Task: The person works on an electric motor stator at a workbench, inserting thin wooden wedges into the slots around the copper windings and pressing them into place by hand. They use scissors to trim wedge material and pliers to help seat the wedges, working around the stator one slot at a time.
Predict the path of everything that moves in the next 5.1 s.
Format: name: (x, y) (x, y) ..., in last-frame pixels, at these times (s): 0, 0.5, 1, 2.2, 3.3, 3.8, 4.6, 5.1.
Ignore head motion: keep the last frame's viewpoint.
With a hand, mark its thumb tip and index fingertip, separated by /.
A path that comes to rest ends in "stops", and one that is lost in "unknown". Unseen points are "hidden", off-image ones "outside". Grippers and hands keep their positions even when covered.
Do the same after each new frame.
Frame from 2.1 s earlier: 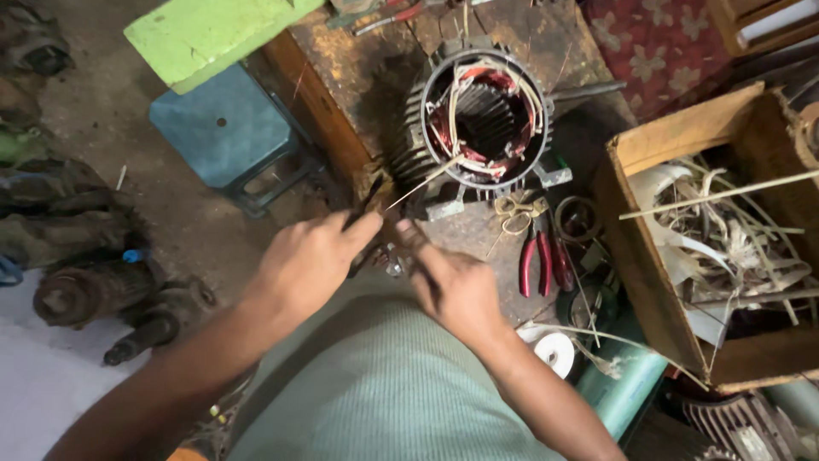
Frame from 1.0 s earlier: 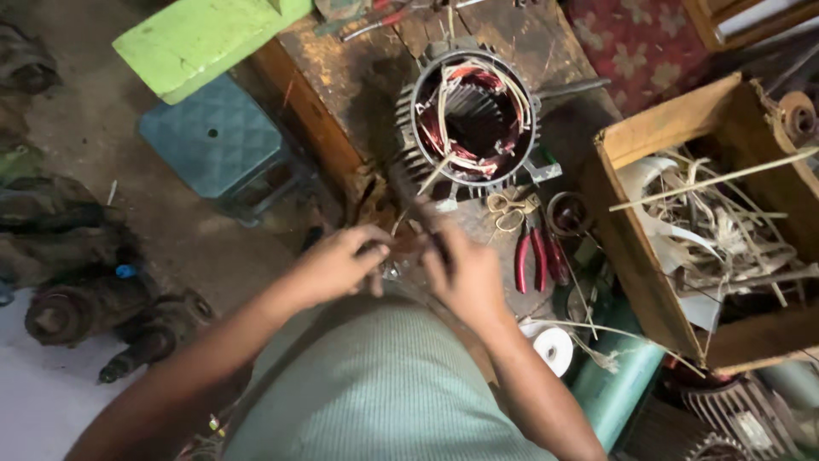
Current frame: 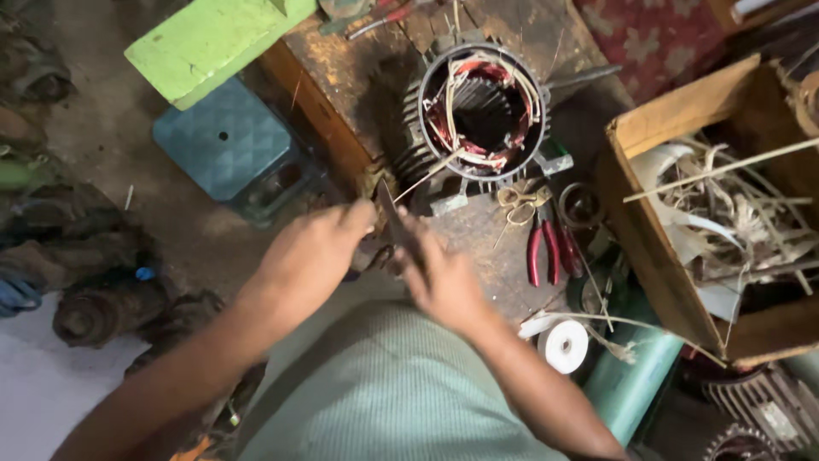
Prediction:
flat metal scraping blade: (397, 223) (397, 237) (417, 192) (428, 197) (476, 161) (428, 185) (398, 226) (553, 220)
left hand: (353, 231)/(360, 220) (363, 239)/(369, 233) (355, 238)/(363, 231) (349, 237)/(362, 223) (371, 211)/(379, 203) (356, 245)/(364, 232) (348, 244)/(368, 228) (438, 247)/(438, 213)
right hand: (413, 244)/(421, 198) (415, 257)/(407, 209) (419, 243)/(416, 196) (420, 248)/(423, 193) (457, 225)/(469, 175) (421, 245)/(418, 197) (418, 249)/(412, 193) (535, 234)/(544, 228)

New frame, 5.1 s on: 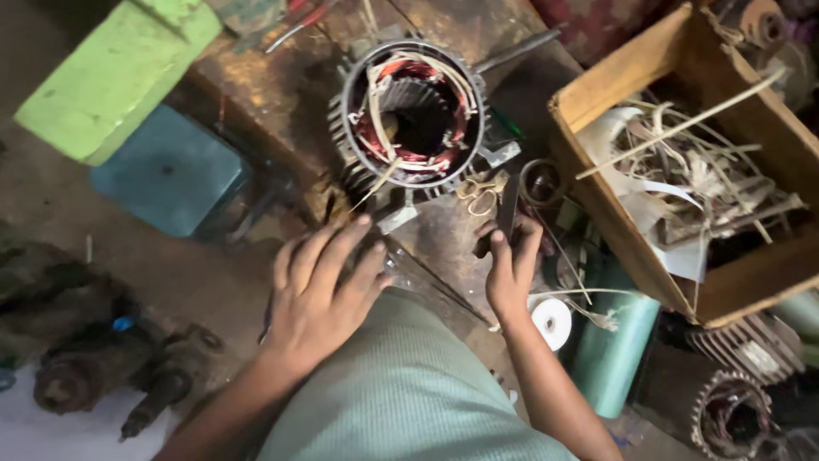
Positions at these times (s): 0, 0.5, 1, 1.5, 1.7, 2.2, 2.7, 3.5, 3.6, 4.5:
motor stator with copper windings: (412, 115) (415, 111) (380, 80) (401, 72) (411, 71) stops
flat metal scraping blade: (508, 209) (550, 160) (506, 164) (438, 233) (421, 201) (425, 213) (361, 159) (353, 159) (364, 131) (281, 158)
left hand: (387, 269)/(377, 237) (439, 227)/(435, 206) (344, 162)/(338, 120) (334, 39)/outside outside (328, 61)/(354, 27) (268, 180)/(268, 174) (296, 186)/(300, 178) (293, 177)/(305, 169) (267, 165)/(279, 158)
right hand: (492, 226)/(501, 218) (532, 164)/(527, 152) (487, 171)/(486, 160) (420, 232)/(420, 222) (405, 207)/(400, 201) (413, 237)/(427, 228) (356, 204)/(353, 155) (339, 189)/(341, 139) (351, 181)/(361, 132) (310, 201)/(306, 143)

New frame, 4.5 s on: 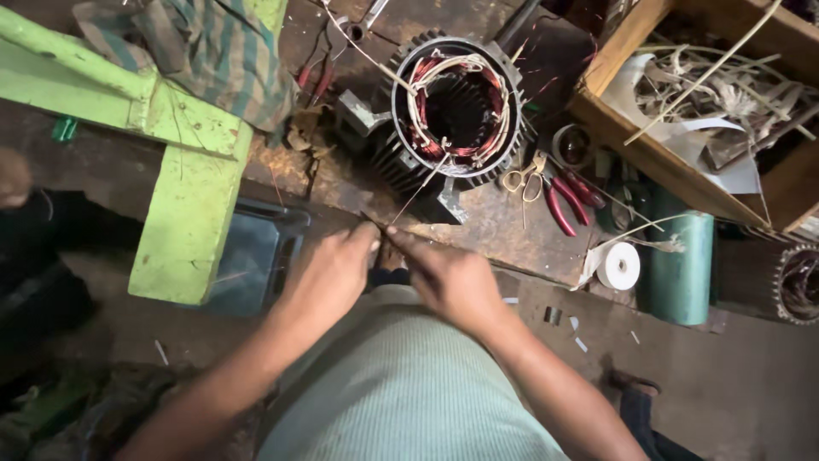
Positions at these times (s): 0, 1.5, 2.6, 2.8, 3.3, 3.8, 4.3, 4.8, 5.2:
flat metal scraping blade: (388, 234) (429, 189) (430, 192) (402, 222) (413, 216) (389, 228) (418, 207) (454, 202) (385, 216)
left hand: (374, 244)/(378, 233) (350, 239)/(376, 215) (357, 235)/(375, 218) (357, 238)/(366, 225) (367, 225)/(385, 208) (367, 237)/(372, 227) (351, 233)/(373, 220) (379, 233)/(390, 214) (355, 233)/(371, 216)
right hand: (423, 259)/(407, 215) (425, 243)/(420, 197) (427, 242)/(415, 196) (423, 247)/(411, 203) (438, 242)/(434, 195) (424, 255)/(415, 208) (423, 247)/(419, 198) (435, 237)/(439, 191) (412, 250)/(411, 199)

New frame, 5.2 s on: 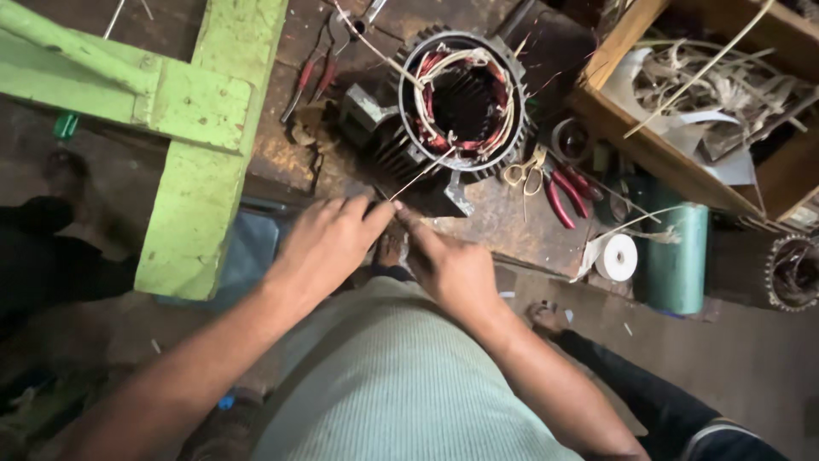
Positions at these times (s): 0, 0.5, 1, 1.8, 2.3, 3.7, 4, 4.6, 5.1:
flat metal scraping blade: (392, 209) (423, 196) (390, 216) (414, 206) (425, 183) (455, 194) (428, 172) (552, 206) (553, 227)
left hand: (363, 226)/(378, 209) (375, 211)/(385, 195) (372, 226)/(375, 215) (373, 228)/(379, 213) (364, 217)/(388, 203) (384, 227)/(396, 214) (362, 222)/(384, 211) (350, 135)/(321, 95) (428, 128)/(398, 70)
right hand: (418, 242)/(418, 192) (437, 227)/(439, 182) (423, 246)/(421, 194) (417, 238)/(417, 191) (419, 231)/(422, 185) (433, 228)/(447, 181) (418, 240)/(424, 183) (537, 219)/(538, 219) (472, 228)/(513, 173)

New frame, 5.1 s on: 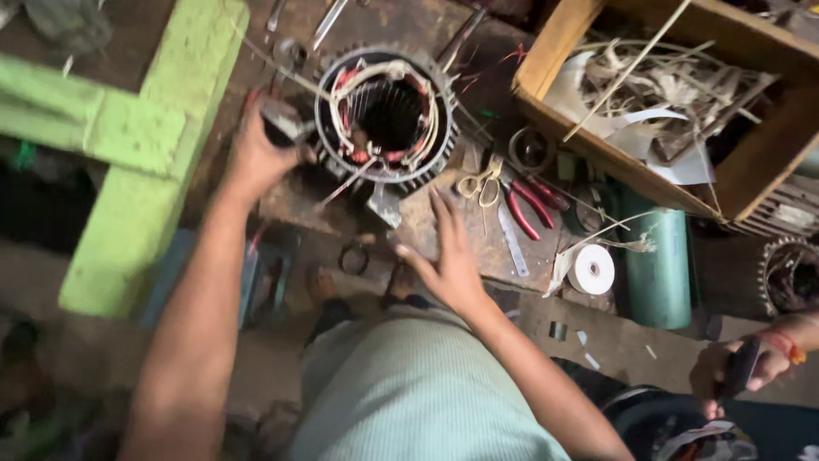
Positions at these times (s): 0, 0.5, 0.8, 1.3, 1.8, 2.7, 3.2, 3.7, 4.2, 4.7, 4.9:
motor stator with copper windings: (384, 118) (392, 149) stops
left hand: (342, 141)/(300, 85) (400, 249)/(340, 225) (400, 269)/(363, 245) (429, 206)/(428, 191) (440, 206)/(452, 188) (456, 206)/(463, 196) (457, 204)/(465, 195) (456, 206)/(462, 196) stops
right hand: (402, 241)/(440, 183) (493, 150)/(466, 128) (505, 125)/(496, 110) (451, 235)/(437, 250) (451, 239)/(441, 257) (462, 233)/(470, 224) (473, 219)/(474, 217) (467, 219)/(469, 224) (467, 235)/(474, 217) (529, 260)/(529, 237) (461, 237)/(470, 213)

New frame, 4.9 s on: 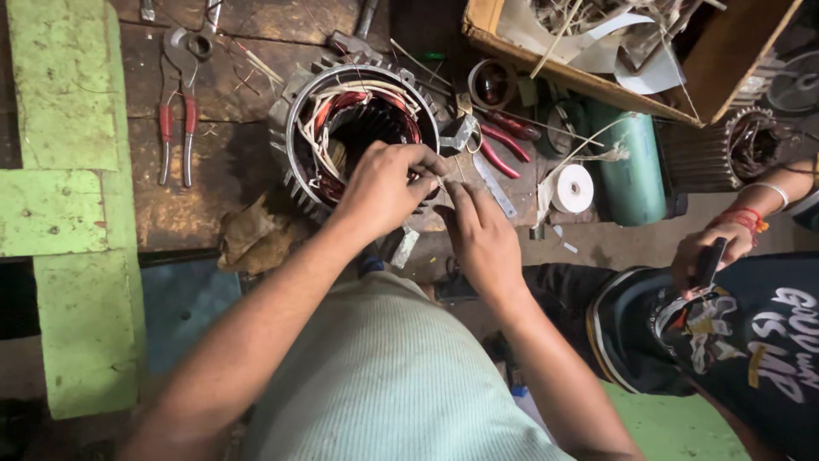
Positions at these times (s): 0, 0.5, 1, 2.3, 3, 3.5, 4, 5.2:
red-handled combination pliers: (496, 142) (496, 142) (496, 142) (499, 143) (504, 200) (471, 210) (462, 204) (470, 260)
left hand: (435, 183)/(439, 171) (432, 184)/(438, 172) (431, 185)/(437, 174) (455, 212)/(435, 206) (431, 209)/(429, 203) (430, 217)/(419, 203) (434, 223)/(423, 207) (237, 114)/(227, 96)
right hand: (451, 211)/(454, 185) (491, 207)/(486, 192) (440, 218)/(442, 204) (490, 166)/(508, 128) (529, 213)/(505, 203) (483, 236)/(474, 213) (468, 221)/(467, 200) (463, 272)/(472, 250)

